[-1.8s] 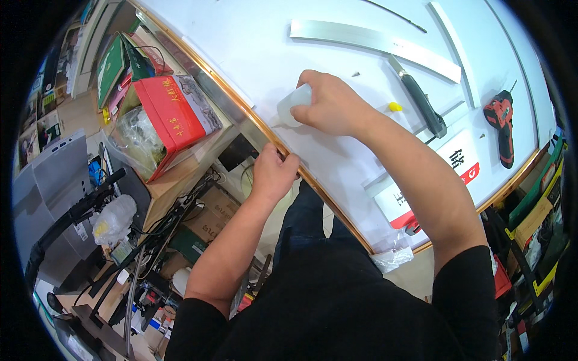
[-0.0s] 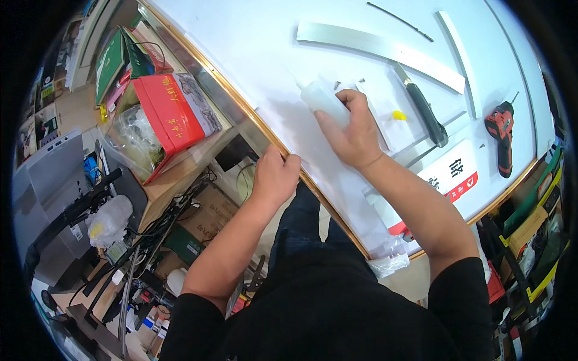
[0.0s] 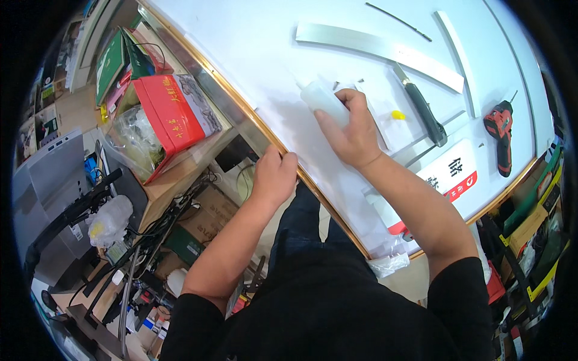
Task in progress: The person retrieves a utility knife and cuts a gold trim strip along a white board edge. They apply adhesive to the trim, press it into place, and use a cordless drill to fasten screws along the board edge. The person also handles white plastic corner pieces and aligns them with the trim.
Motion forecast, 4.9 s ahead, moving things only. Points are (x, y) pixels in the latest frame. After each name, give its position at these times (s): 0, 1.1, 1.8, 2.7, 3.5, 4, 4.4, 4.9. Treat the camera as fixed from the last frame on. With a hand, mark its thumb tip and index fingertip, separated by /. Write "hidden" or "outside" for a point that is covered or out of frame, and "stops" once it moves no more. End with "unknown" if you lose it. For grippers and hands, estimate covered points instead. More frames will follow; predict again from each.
translucent white glue bottle: (323, 102) (130, 216) (124, 207) stops
left hand: (292, 152)/(289, 154) (302, 149)/(301, 149) (297, 152)/(299, 153) (269, 148)/(282, 150) (263, 137)/(290, 127) (260, 130)/(287, 119) (262, 130)/(283, 123) (259, 132)/(279, 127)
right hand: (317, 115)/(337, 96) (146, 217)/(129, 201) (160, 228)/(137, 196) (327, 207)/(331, 205) (324, 212)/(331, 207) (314, 204)/(324, 191) (389, 236)/(397, 226) (452, 236)/(439, 219)

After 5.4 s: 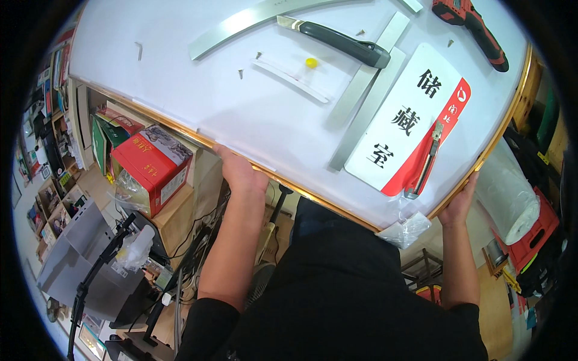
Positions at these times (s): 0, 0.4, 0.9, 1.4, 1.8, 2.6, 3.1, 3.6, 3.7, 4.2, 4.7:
left hand: (215, 144)/(238, 134) (214, 144)/(238, 133) (215, 143)/(237, 131) (215, 144)/(237, 133) (214, 144)/(236, 133) (215, 144)/(235, 134) (217, 143)/(237, 129) (217, 145)/(237, 145) (221, 147)/(239, 148) (265, 155)/(260, 159) (252, 158)/(256, 165)

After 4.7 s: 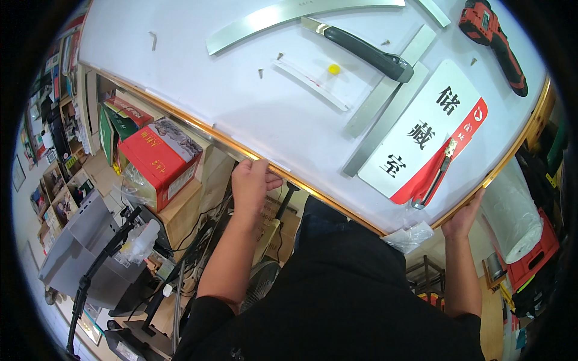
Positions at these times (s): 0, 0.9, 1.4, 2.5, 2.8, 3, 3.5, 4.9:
left hand: (263, 159)/(267, 165) (253, 145)/(261, 154) (254, 146)/(262, 154) (271, 146)/(276, 149) (256, 132)/(262, 141) (249, 126)/(255, 136) (257, 128)/(259, 133) (310, 192)/(309, 194)
right hand: (483, 188)/(467, 172) (482, 189)/(468, 174) (481, 190)/(466, 177) (483, 181)/(470, 164) (485, 180)/(470, 163) (485, 180)/(470, 164) (486, 177)/(468, 162) (461, 221)/(455, 222)

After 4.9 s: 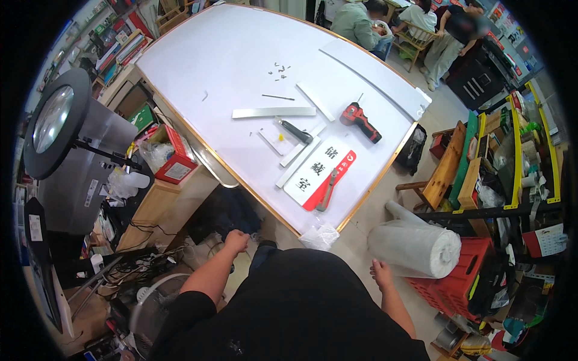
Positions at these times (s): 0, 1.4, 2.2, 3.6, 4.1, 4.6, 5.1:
small screw: (342, 141) (342, 141) (346, 141) (304, 131) stops
left hand: (248, 235)/(246, 239) (256, 255)/(255, 256) (264, 256)/(262, 257) (244, 199)/(241, 199) (244, 197)/(241, 197) (237, 196)/(233, 196) (243, 197)/(237, 194)
right hand: (374, 259)/(371, 266) (380, 219)/(380, 222) (345, 143)/(347, 141) (343, 187)/(334, 179) (348, 185)/(339, 178) unknown

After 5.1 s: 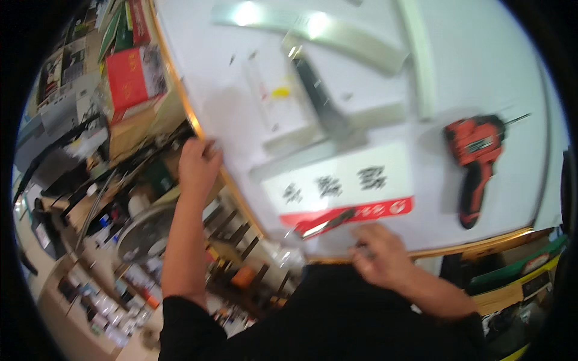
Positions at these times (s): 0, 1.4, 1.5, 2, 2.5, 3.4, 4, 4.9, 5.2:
long white board panel: (554, 149) (554, 149) hidden hidden hidden (530, 123) (523, 118) stops
short aluminium strip: (307, 157) (307, 157) (307, 157) (307, 157) (307, 157) (307, 157) (316, 146) (483, 136) (521, 108)
left hand: (218, 151)/(211, 144) (274, 201)/(271, 195) (270, 198)/(267, 193) (278, 199)/(274, 194) (295, 219)/(294, 209) (268, 246)/(266, 240) (272, 145)/(268, 140) (459, 189)/(450, 174) (448, 120)/(446, 109)
right hand: (352, 252)/(352, 232) (526, 166)/(551, 160) (531, 175)/(555, 165) (527, 189)/(545, 158) (510, 198)/(528, 165) (484, 236)/(500, 204) (476, 231)/(497, 206) (474, 159)/(472, 146) (521, 117)/(516, 114)

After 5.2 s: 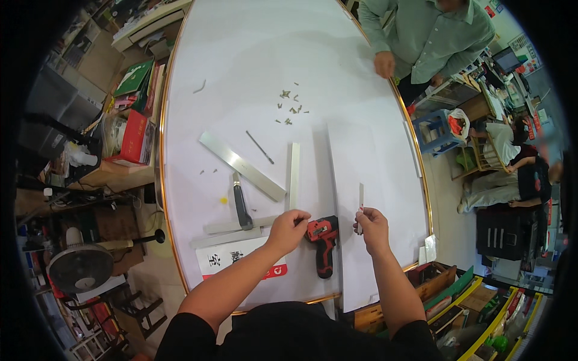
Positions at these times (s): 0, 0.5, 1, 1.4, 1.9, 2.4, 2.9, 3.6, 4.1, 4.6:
long white board panel: (356, 212) (358, 210) (367, 215) (373, 209) (374, 209) (379, 199) (230, 231) hidden hidden outside
short aluminium strip: (360, 208) (350, 211) (354, 203) (357, 201) (362, 211) (349, 214) (213, 186) hidden hidden hidden
left hand: (307, 222)/(307, 217) (340, 195)/(336, 202) (352, 192)/(350, 198) (360, 195)/(355, 199) (361, 206)/(354, 208) (352, 203)/(347, 204) (211, 182)/(220, 167) unknown
right hand: (357, 212)/(357, 212) (348, 215)/(350, 213) (355, 208)/(357, 206) (355, 208)/(360, 203) (387, 216)/(396, 214) (404, 217)/(405, 230) (273, 305)/(276, 289) outside unknown

